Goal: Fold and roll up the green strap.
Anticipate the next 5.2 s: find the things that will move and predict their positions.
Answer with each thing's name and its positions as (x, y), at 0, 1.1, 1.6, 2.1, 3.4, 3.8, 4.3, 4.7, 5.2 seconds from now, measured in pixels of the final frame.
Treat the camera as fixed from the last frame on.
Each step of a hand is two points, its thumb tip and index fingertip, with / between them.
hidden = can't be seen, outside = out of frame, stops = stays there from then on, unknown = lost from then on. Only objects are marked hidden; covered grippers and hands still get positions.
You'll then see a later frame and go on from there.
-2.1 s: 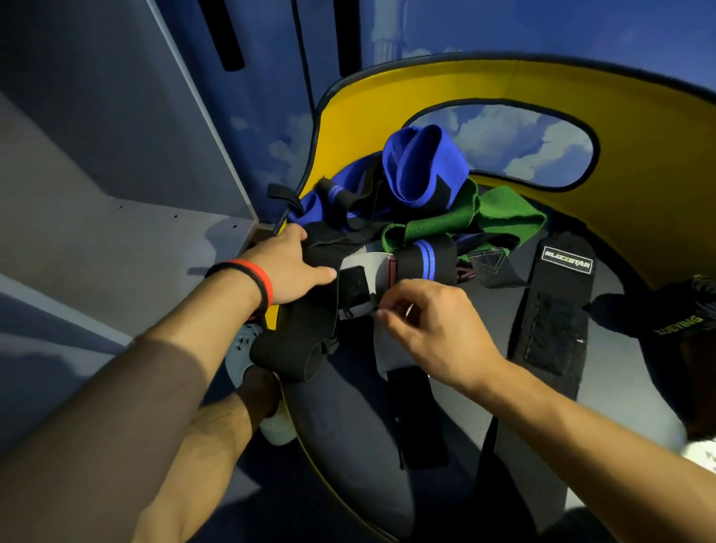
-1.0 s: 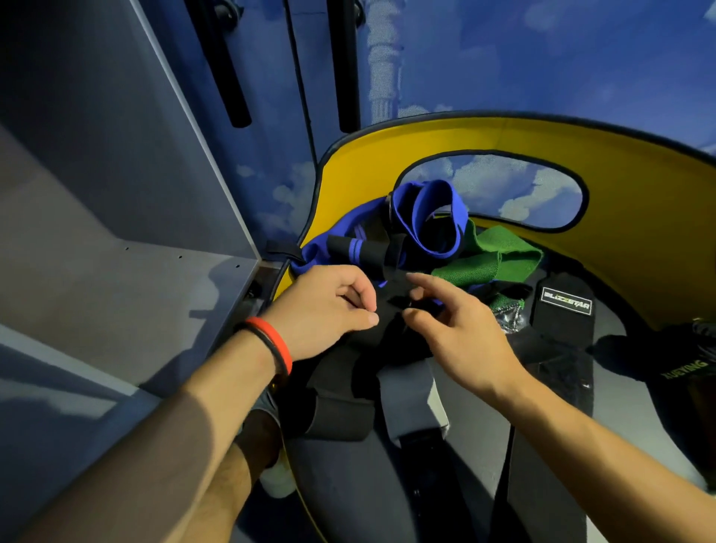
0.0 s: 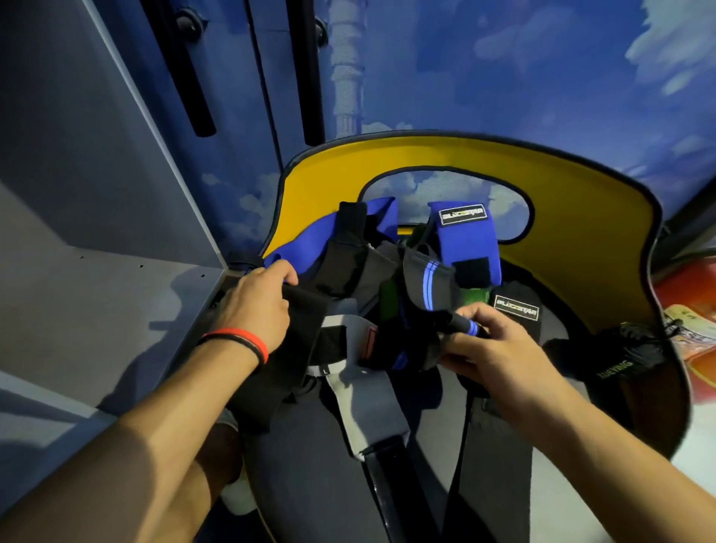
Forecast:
black Blizzstar wrist strap: (285, 347) (290, 392) stops
black strap with blue stripes: (431, 291) (459, 288) (451, 310) (455, 333) (354, 351) (378, 289) (435, 237) (415, 252) (444, 259)
black strap with blue stripes: (397, 349) (397, 349) (397, 349) (397, 349) (397, 349) (397, 349) (397, 349) (397, 349) (464, 334)
green strap: (389, 297) (389, 297) (389, 297) (389, 297) (473, 270) (469, 272) (486, 283) stops
coiled blue Blizzstar strap: (465, 243) (538, 258) stops
grey strap with black velcro: (364, 397) (364, 397) (364, 397) (364, 397) (364, 397) (364, 397) (364, 397) (364, 397) (372, 414)
left hand: (279, 296)/(294, 283) (355, 271)/(355, 275) (296, 258)/(295, 262) (357, 257)/(333, 238) (346, 338)/(356, 314) (366, 260)/(367, 228) (427, 212)/(432, 189) (402, 238)/(373, 227) (412, 370)/(444, 342)
right hand: (437, 344)/(452, 333) (519, 312)/(499, 313) (552, 341)/(535, 353) (445, 454)/(438, 438) (502, 269)/(517, 260) (490, 309)/(484, 285) (469, 298)/(471, 249) (458, 314)/(453, 273) (456, 397)/(473, 345)

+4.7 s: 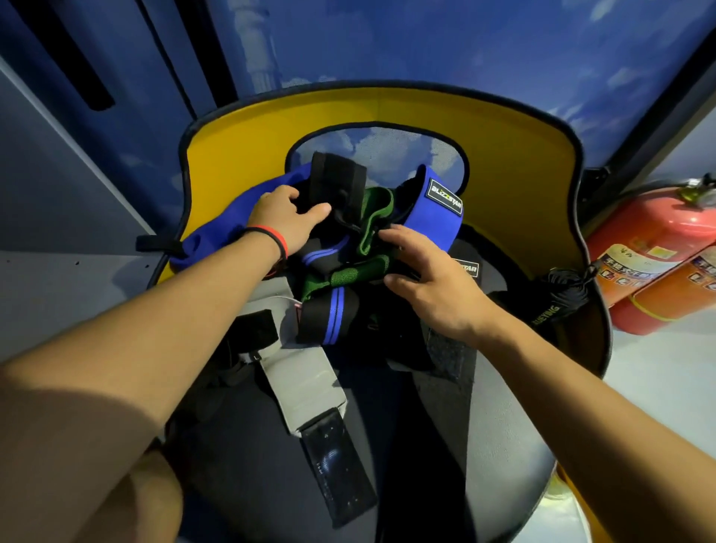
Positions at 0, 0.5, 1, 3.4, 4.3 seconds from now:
black Blizzstar wrist strap: (213, 386) (213, 386) (213, 386) (213, 386) (186, 363)
black strap with blue stripes: (332, 218) (314, 208) stops
black strap with blue stripes: (332, 316) (383, 296) (351, 289) (278, 298) (307, 323)
green strap with pink logo: (392, 327) (395, 326) (372, 322) (333, 262) (361, 296)
grey strap with black velcro: (300, 378) (298, 395) (278, 377) (192, 401) (192, 401)
left hand: (328, 205)/(301, 196) (344, 340)/(375, 309) (303, 313)/(310, 295) (281, 206)/(281, 230) (252, 292)/(234, 271)
right hand: (385, 279)/(378, 236) (387, 363)/(403, 309) (390, 347)/(392, 309) (418, 275)/(425, 293) (352, 309)/(380, 259)

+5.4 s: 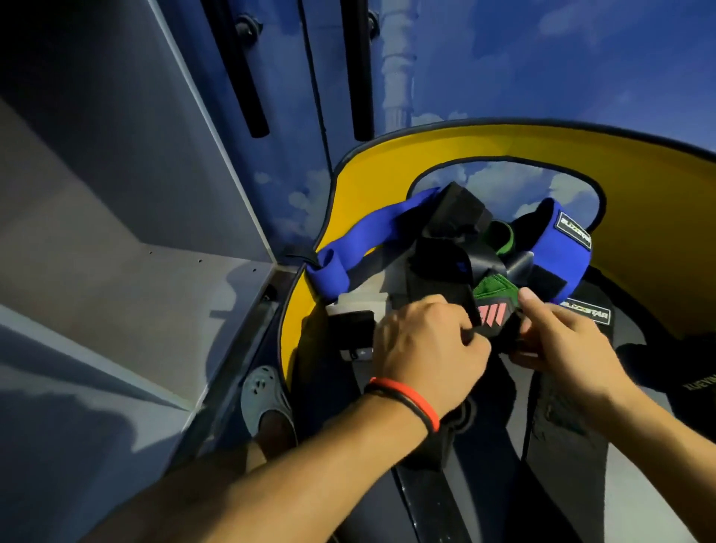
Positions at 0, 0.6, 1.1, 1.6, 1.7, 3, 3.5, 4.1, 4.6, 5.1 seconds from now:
black Blizzstar wrist strap: (459, 403) (499, 372) (494, 367) (488, 368) (483, 366) (497, 405) (530, 407) (591, 385) (572, 391) (619, 446)
black Blizzstar wrist strap: (568, 425) (568, 425) (568, 425) (568, 425) (568, 425) (568, 425) (568, 425) (568, 425) (568, 425) (600, 448)
long blue strap: (364, 237) (364, 237) (375, 227) (377, 224) (373, 227) (370, 232) stops
left hand: (476, 328)/(466, 329) (474, 283)/(443, 314) (385, 281)/(363, 284) (397, 292)/(370, 279) (374, 289)/(346, 274) (468, 329)/(453, 341) (499, 336)/(511, 335) (546, 366)/(552, 349) (550, 353)/(552, 321) (589, 319)/(584, 341)
right hand: (519, 290)/(509, 326) (498, 336)/(506, 347) (492, 332)/(505, 348) (490, 333)/(502, 349) (487, 335)/(495, 344) (502, 333)/(510, 328) (559, 349)/(543, 337) (633, 320)/(624, 306) (586, 314)/(588, 316) (642, 368)/(624, 357)

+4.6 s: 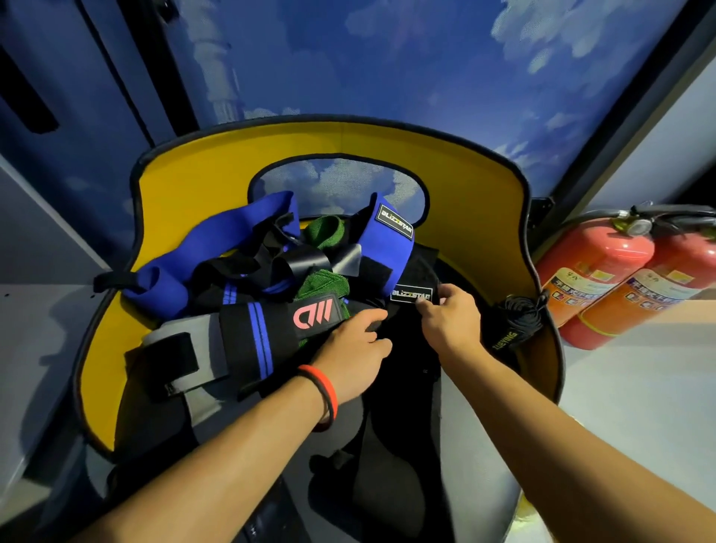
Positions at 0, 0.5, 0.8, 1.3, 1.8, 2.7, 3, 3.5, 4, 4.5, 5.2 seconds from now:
black Blizzstar wrist strap: (405, 375) (413, 424) (415, 423) (411, 430) (417, 432) (412, 443) (411, 444) (432, 422) (440, 416) (443, 407) (426, 392)
black Blizzstar wrist strap: (397, 459) (401, 435) (396, 427) (407, 435) (409, 437) (394, 446) (391, 448) (424, 426) (438, 414) (448, 405) (432, 391)
left hand: (386, 342)/(389, 310) (397, 310)/(401, 330) (372, 321)/(387, 306) (372, 316)/(392, 305) (380, 338)/(396, 310) (396, 341)/(399, 306) (387, 326)/(385, 307) (389, 317)/(377, 316) (403, 339)/(399, 372) (415, 323)/(412, 332) (412, 303)/(403, 306)
right hand: (420, 298)/(423, 300) (445, 345)/(432, 338) (436, 342)/(419, 333) (425, 341)/(428, 305) (429, 346)/(428, 300) (385, 379)/(413, 342) (381, 384)/(397, 339) (396, 342)/(398, 327) (455, 300)/(438, 326) (461, 308)/(444, 307) (433, 363)/(439, 350)

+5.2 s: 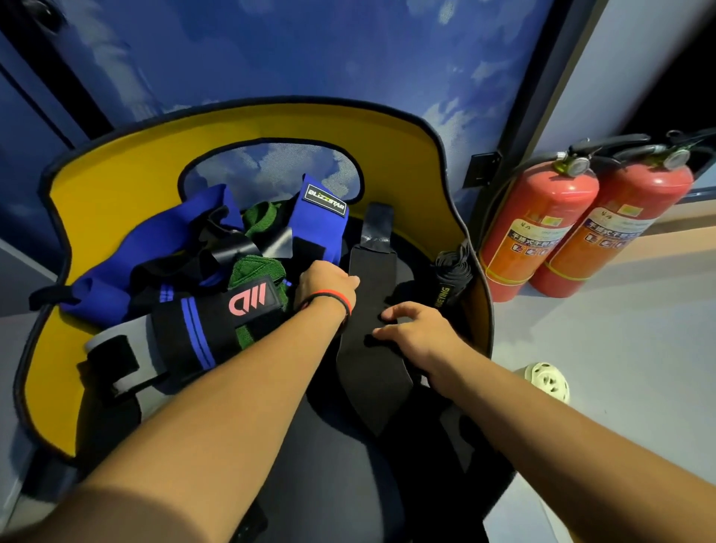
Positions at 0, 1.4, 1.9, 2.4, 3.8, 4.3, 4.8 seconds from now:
black Blizzstar wrist strap: (375, 358) (348, 439) (358, 437) (359, 437) (356, 428) (356, 433) (364, 453)
black Blizzstar wrist strap: (371, 356) (345, 439) (355, 437) (356, 437) (356, 428) (356, 433) (364, 453)
left hand: (356, 276)/(349, 280) (379, 352)/(369, 333) (360, 396)/(368, 375) (354, 421)/(361, 380) outside/(339, 507) outside/(342, 516) outside
right hand: (372, 329)/(380, 317) (391, 422)/(404, 408) (395, 453)/(397, 415) (402, 506)/(390, 475) outside outside outside

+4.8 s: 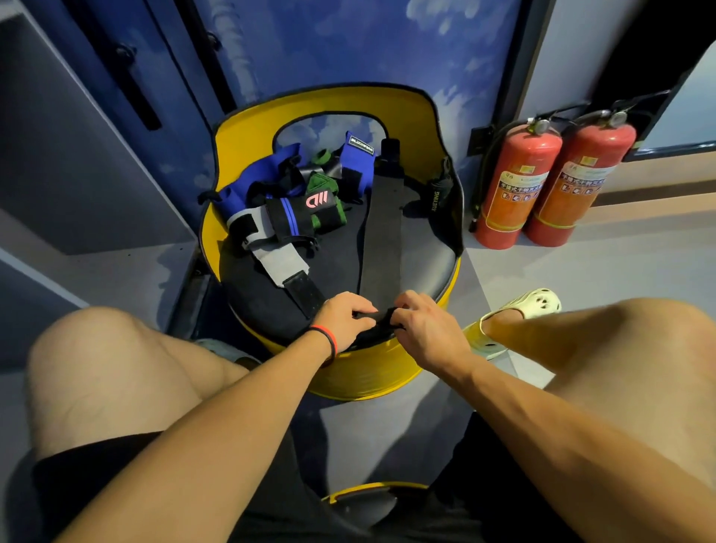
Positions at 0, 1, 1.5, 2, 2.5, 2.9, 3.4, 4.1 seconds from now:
black Blizzstar wrist strap: (383, 246) (378, 240) (379, 238) (379, 234) (382, 235) (384, 233) (384, 231) (387, 239)
black Blizzstar wrist strap: (383, 246) (378, 240) (379, 238) (379, 234) (382, 235) (384, 233) (384, 231) (386, 237)
left hand: (372, 322)/(374, 311) (362, 318)/(364, 307) (366, 304)/(367, 303) (352, 296)/(355, 298) (366, 314)/(363, 302) (370, 299)/(368, 301) (368, 285)/(368, 286) (373, 292)/(369, 300)
right hand: (394, 321)/(393, 322) (393, 317)/(392, 310) (393, 312)/(396, 312) (390, 314)/(387, 298) (391, 311)/(389, 300) (392, 300)/(393, 296) (393, 305)/(393, 289) (395, 297)/(406, 295)

